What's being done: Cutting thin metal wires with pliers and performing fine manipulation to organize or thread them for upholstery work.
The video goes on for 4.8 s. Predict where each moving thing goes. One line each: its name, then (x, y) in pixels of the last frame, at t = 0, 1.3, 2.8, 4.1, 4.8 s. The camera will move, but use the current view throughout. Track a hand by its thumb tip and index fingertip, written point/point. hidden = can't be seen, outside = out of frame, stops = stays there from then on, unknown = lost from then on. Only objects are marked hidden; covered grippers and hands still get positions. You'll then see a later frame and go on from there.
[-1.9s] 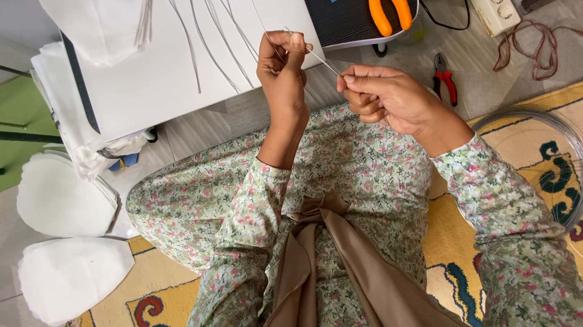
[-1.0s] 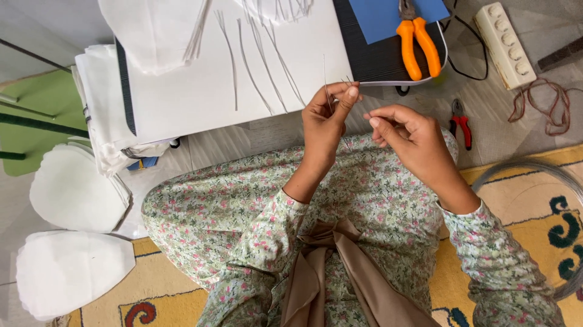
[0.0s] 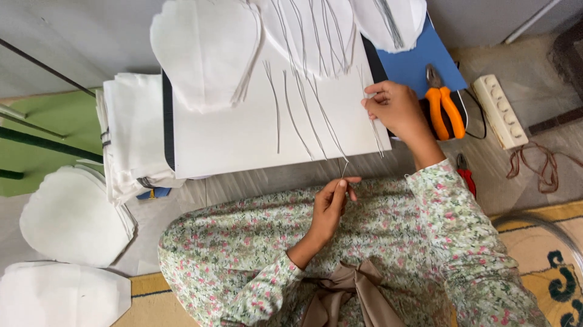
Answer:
thin metal wire bundle: (326, 116) (332, 118) (374, 143) (425, 160) (425, 157)
short single metal wire: (344, 171) (320, 181) (329, 176) (408, 171) (408, 165)
left hand: (340, 181)/(357, 178) (322, 192)/(337, 189) (337, 188)/(352, 183) (438, 183)/(436, 182) (430, 178)/(435, 172)
right hand: (367, 104)/(367, 92) (310, 91)/(319, 96) (367, 131)/(358, 124) (431, 153)/(426, 141) (431, 144)/(432, 134)

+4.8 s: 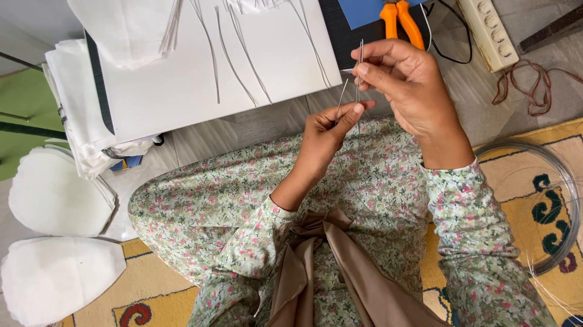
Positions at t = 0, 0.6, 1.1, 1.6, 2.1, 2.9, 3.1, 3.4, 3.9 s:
thin metal wire bundle: (358, 86) (362, 80) (362, 74) (357, 71) (355, 60) (355, 68) (352, 68) (340, 76) (300, 53)
short single metal wire: (341, 98) (345, 87) (341, 87) (333, 95) (331, 99) (333, 98) (329, 99) (325, 102) (282, 131)
left hand: (362, 109)/(371, 103) (367, 105)/(376, 95) (373, 106)/(381, 97) (365, 105)/(373, 107) (360, 107)/(369, 101) (360, 106)/(368, 101) (354, 108)/(363, 104) (347, 114)/(356, 105) (286, 135)/(310, 132)
right hand: (360, 69)/(360, 56) (360, 41)/(360, 29) (357, 19)/(353, 17) (356, 14)/(355, 9) (351, 13)/(363, 5) (356, 18)/outside (352, 35)/(349, 21) (337, 52)/(339, 46) (285, 32)/(287, 27)

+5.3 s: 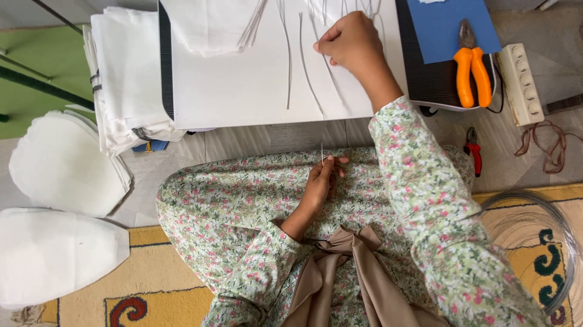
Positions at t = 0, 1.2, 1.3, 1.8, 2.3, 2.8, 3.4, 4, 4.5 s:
thin metal wire bundle: hidden (389, 90) (389, 90) (389, 90) (381, 74) (389, 68) (385, 76) (387, 77) (391, 80)
thin metal wire bundle: (327, 64) (390, 106) (388, 114) (363, 146) (352, 146) (352, 147) (357, 148) (363, 146) (367, 147)
short single metal wire: (322, 153) (354, 140) (357, 136) (342, 148) (330, 146) (331, 147) (337, 148) (343, 146) (348, 146)
left hand: (329, 156)/(348, 161) (374, 148)/(370, 174) (384, 150)/(390, 143) (369, 162)/(376, 161) (356, 158)/(364, 158) (356, 159)/(364, 158) (361, 158)/(369, 158) (367, 157)/(374, 156) (374, 156)/(379, 157)
right hand: (314, 48)/(322, 51) (391, 109)/(389, 95) (389, 116)/(392, 106) (371, 71)/(383, 74) (370, 58)/(379, 64) (386, 64)/(386, 67) (384, 73)/(384, 70) (393, 77)/(392, 74) (420, 124)/(458, 102)

